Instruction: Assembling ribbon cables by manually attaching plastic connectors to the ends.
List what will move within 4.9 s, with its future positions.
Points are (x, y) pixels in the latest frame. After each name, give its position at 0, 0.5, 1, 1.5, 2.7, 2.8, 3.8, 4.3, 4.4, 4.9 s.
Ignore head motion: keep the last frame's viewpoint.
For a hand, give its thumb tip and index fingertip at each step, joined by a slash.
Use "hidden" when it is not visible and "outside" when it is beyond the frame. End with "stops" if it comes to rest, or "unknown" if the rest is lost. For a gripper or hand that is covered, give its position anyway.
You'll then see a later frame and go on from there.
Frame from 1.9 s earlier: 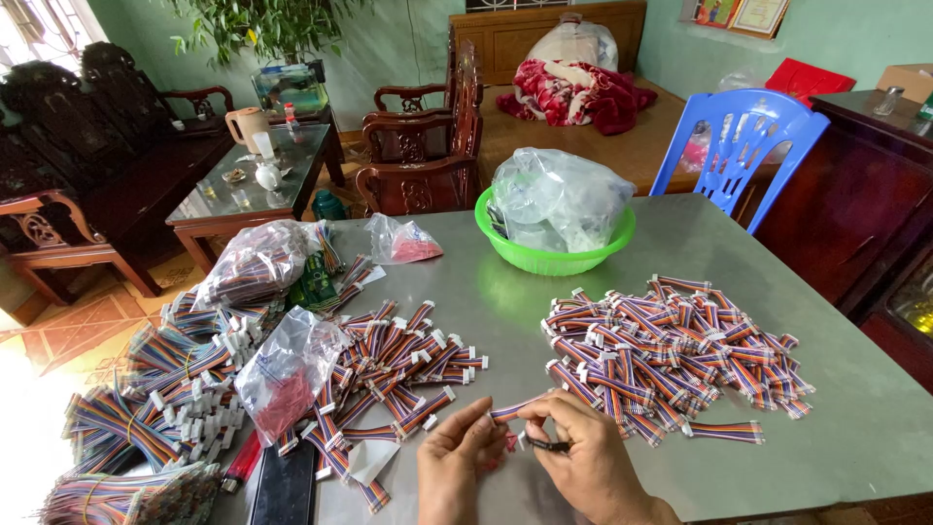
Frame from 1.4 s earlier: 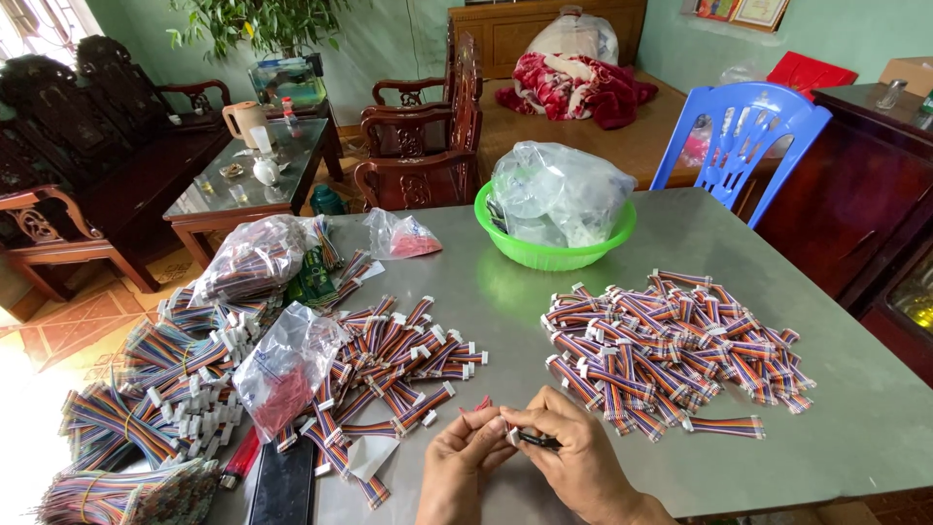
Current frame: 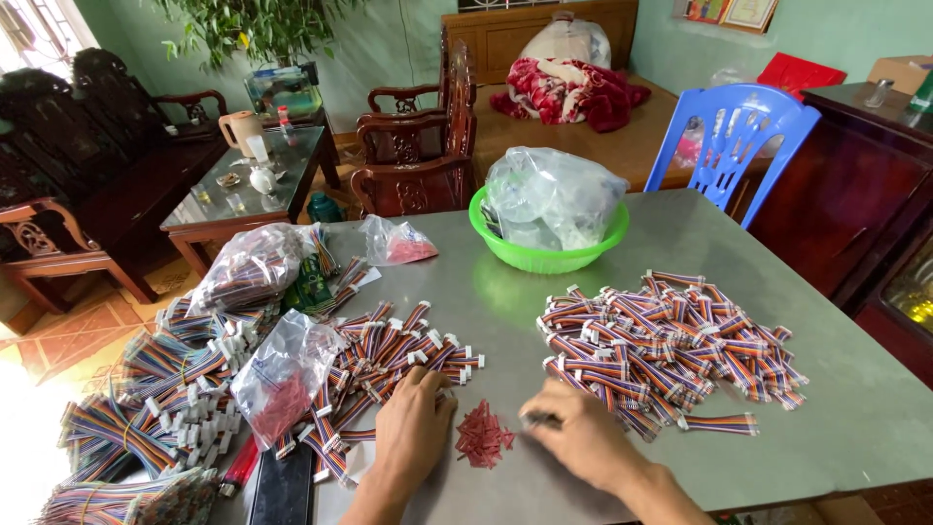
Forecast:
small black tool with white tip: (538, 420) (539, 416) (536, 439) (525, 437) (543, 418) (544, 416) (567, 394) (530, 443) (530, 440) (527, 426)
striped ribbon cable: hidden hidden (504, 414) (502, 420) (569, 378) hidden hidden hidden hidden hidden
striped ribbon cable: (462, 360) (462, 360) (462, 360) (462, 360) (462, 360) (470, 367) (448, 336) (504, 417) stops
left hand: (449, 397)/(448, 387) (462, 367)/(460, 368) (491, 420)/(490, 410) (499, 421)/(501, 414) (460, 385)/(465, 373) (463, 389)/(467, 377) (416, 336)/(419, 325) (493, 420)/(493, 407) (497, 423)/(497, 413) (496, 423)/(496, 415)
right hand: (525, 431)/(520, 422) (539, 420)/(528, 414) (524, 420)/(513, 400) (511, 436)/(492, 407) (556, 386)/(554, 369) (539, 423)/(527, 418) (556, 401)/(543, 388) (521, 424)/(508, 407) (520, 441)/(506, 416) (519, 427)/(537, 440)

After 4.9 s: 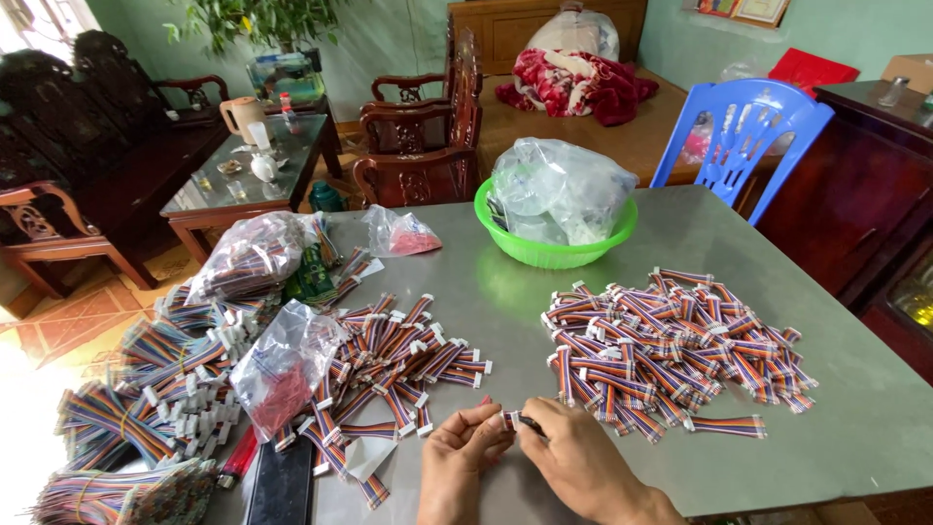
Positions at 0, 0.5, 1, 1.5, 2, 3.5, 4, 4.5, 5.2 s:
small black tool with white tip: (531, 424) (526, 416) (541, 423) (537, 419) (533, 432) hidden (540, 420) (562, 400) (541, 434)
striped ribbon cable: hidden hidden hidden (438, 339) (508, 407) hidden hidden hidden hidden
striped ribbon cable: (458, 376) (458, 376) (458, 376) (458, 376) (458, 376) hidden (473, 371) (477, 362) (519, 393)
left hand: (498, 420)/(499, 411) (501, 415)/(500, 410) (470, 384)/(476, 376) (435, 348)/(440, 337) (487, 411)/(489, 399) (486, 394)/(500, 361) (455, 368)/(480, 357) (465, 364)/(475, 362) (497, 420)/(491, 406)
right hand: (522, 425)/(540, 439) (512, 435)/(518, 412) (528, 434)/(522, 424) (527, 419)/(527, 414) (526, 415)/(518, 395) (564, 396)/(576, 345) (537, 428)/(527, 420) (542, 413)/(549, 405) (527, 422)/(515, 398)

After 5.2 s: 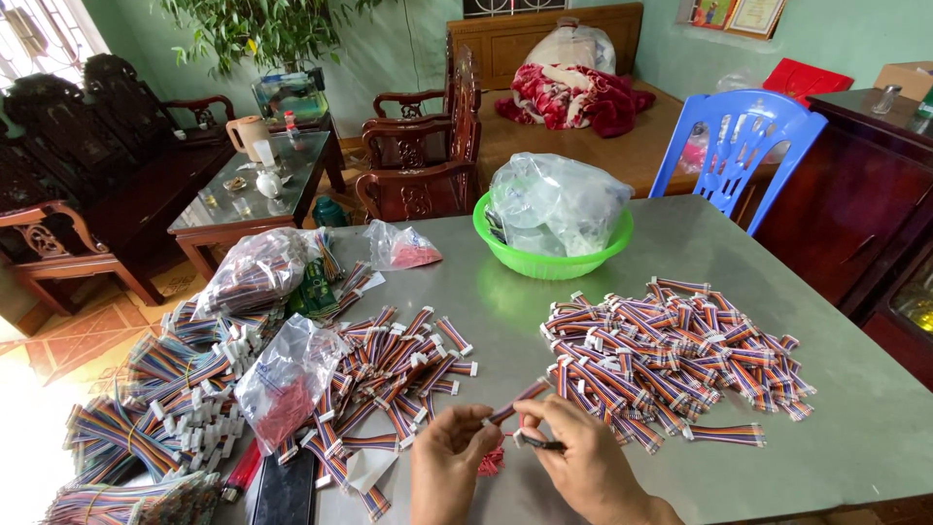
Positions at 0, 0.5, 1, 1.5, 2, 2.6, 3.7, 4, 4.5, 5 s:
small black tool with white tip: (541, 443) (532, 447) (536, 434) (522, 441) (560, 397) (524, 427) (545, 429) (539, 441) (526, 453) (526, 435)
striped ribbon cable: (518, 403) (507, 428) (512, 429) (523, 428) hidden hidden hidden hidden hidden hidden
striped ribbon cable: hidden hidden hidden hidden hidden hidden (510, 407) (503, 425) stops
left hand: (497, 430)/(492, 416) (503, 435)/(506, 423) (502, 431)/(502, 423) (507, 439)/(507, 430) (450, 396)/(462, 384) (440, 353)/(454, 348) (475, 426)/(475, 414) (487, 428)/(488, 414) (498, 433)/(500, 422) (495, 433)/(495, 424)
right hand: (527, 431)/(514, 407) (513, 445)/(500, 418) (527, 435)/(549, 449) (519, 443)/(533, 454) (554, 412)/(546, 387) (519, 431)/(525, 427) (535, 435)/(515, 417) (519, 435)/(509, 426) (505, 442)/(496, 419) (520, 438)/(541, 451)

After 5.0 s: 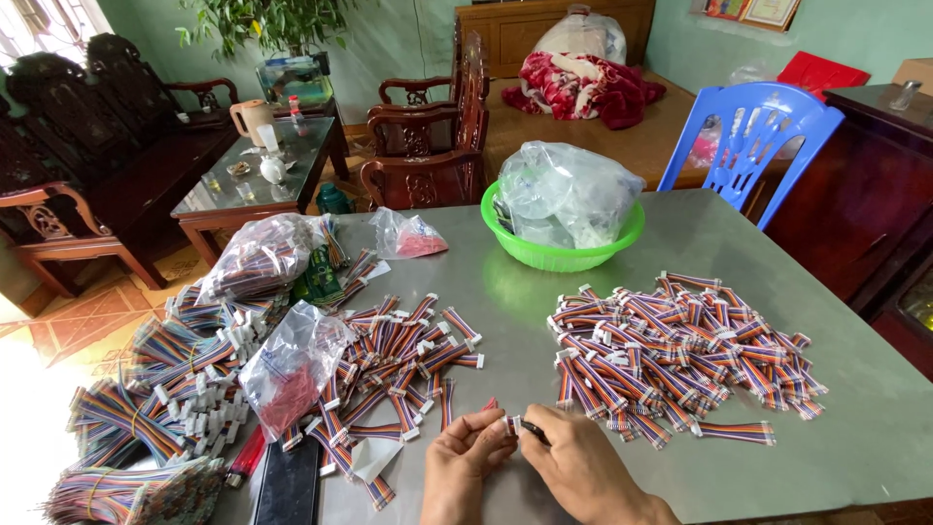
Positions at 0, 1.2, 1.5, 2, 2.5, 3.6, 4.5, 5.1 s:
small black tool with white tip: (532, 429) (531, 435) (554, 410) (542, 444) (533, 444) (559, 397) (546, 412) (531, 446)
striped ribbon cable: hidden (472, 331) (459, 354) (512, 416) (511, 418) (554, 367) (550, 335) (550, 335)
striped ribbon cable: (464, 360) (464, 360) (464, 360) (464, 360) (464, 360) (464, 360) (474, 349) (509, 422)
left hand: (500, 425)/(501, 416) (466, 332)/(473, 320) (470, 359)/(474, 353) (497, 421)/(497, 407) (505, 421)/(507, 412) (501, 390)/(508, 371) (450, 374)/(463, 368) (501, 423)/(502, 409)
right hand: (526, 431)/(548, 445) (532, 435)/(531, 431) (550, 414)/(530, 400) (527, 420)/(515, 408) (518, 433)/(500, 408) (558, 390)/(560, 387) (535, 418)/(520, 400) (521, 429)/(507, 413)

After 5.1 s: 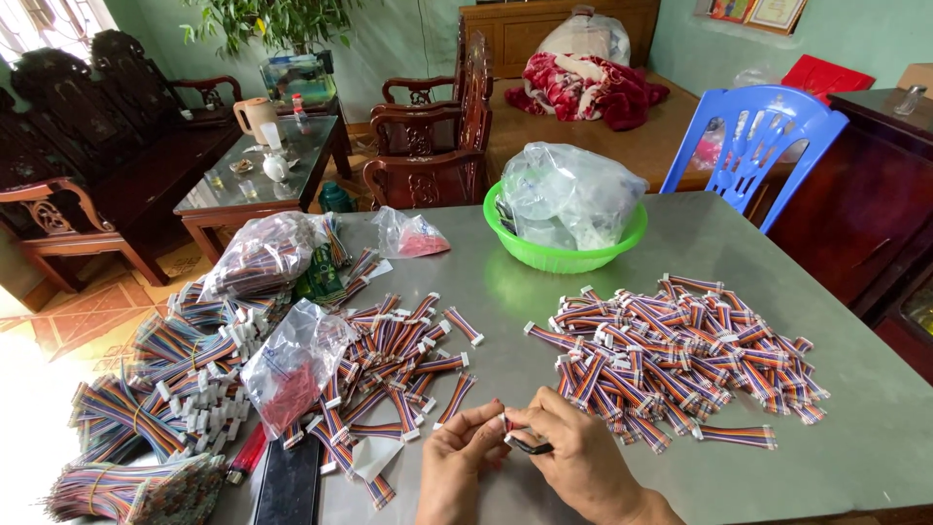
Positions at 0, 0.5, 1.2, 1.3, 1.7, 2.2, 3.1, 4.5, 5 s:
small black tool with white tip: (529, 446) (533, 423) (530, 427) (528, 426) hidden hidden (557, 408) (538, 426) (523, 432)
striped ribbon cable: (455, 400) (455, 400) (455, 400) (455, 400) (455, 400) (455, 400) (477, 381) (513, 422) (516, 421)
left hand: (500, 423)/(501, 409) (500, 418)/(499, 409) (502, 423)/(503, 416) (503, 423)/(503, 416) (510, 427)/(509, 418) (460, 428)/(443, 409) (447, 397)/(449, 382) (501, 422)/(501, 410) (506, 429)/(503, 420)
right hand: (519, 429)/(506, 413) (523, 423)/(543, 438) (525, 427)/(547, 443) (526, 429)/(548, 445) (520, 430)/(532, 445) (573, 385)/(594, 334) (547, 414)/(526, 407) (529, 424)/(544, 443) (520, 427)/(532, 445)

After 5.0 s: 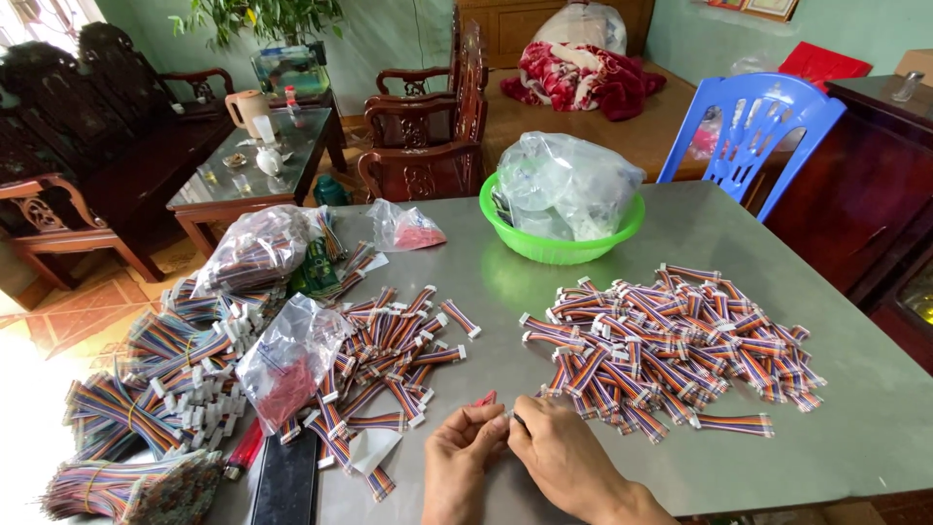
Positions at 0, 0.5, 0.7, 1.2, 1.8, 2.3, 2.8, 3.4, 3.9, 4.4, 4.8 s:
small black tool with white tip: (520, 423) (524, 411) (535, 380) (517, 411) (568, 390) (544, 415) (540, 434) (521, 418) (517, 424) (545, 389) (545, 395)
striped ribbon cable: (461, 318) (461, 318) (461, 318) (447, 310) (488, 355) (508, 395) (505, 414) (504, 416) (511, 415) hidden hidden
left hand: (503, 420)/(501, 412) (485, 415)/(483, 403) (481, 376)/(493, 362) (459, 338)/(463, 336) (468, 390)/(466, 372) (479, 417)/(477, 403) (488, 419)/(491, 399) (495, 419)/(500, 405) (501, 424)/(499, 413) (470, 376)/(468, 357) (453, 357)/(451, 357)
right hand: (517, 418)/(530, 436) (501, 436)/(513, 401) (541, 392)/(550, 390) (514, 421)/(517, 421) (554, 393)/(537, 382) (537, 418)/(513, 406) (520, 426)/(509, 414) (498, 436)/(491, 410) (515, 425)/(528, 436) (538, 403)/(552, 397) (529, 410)/(553, 418)

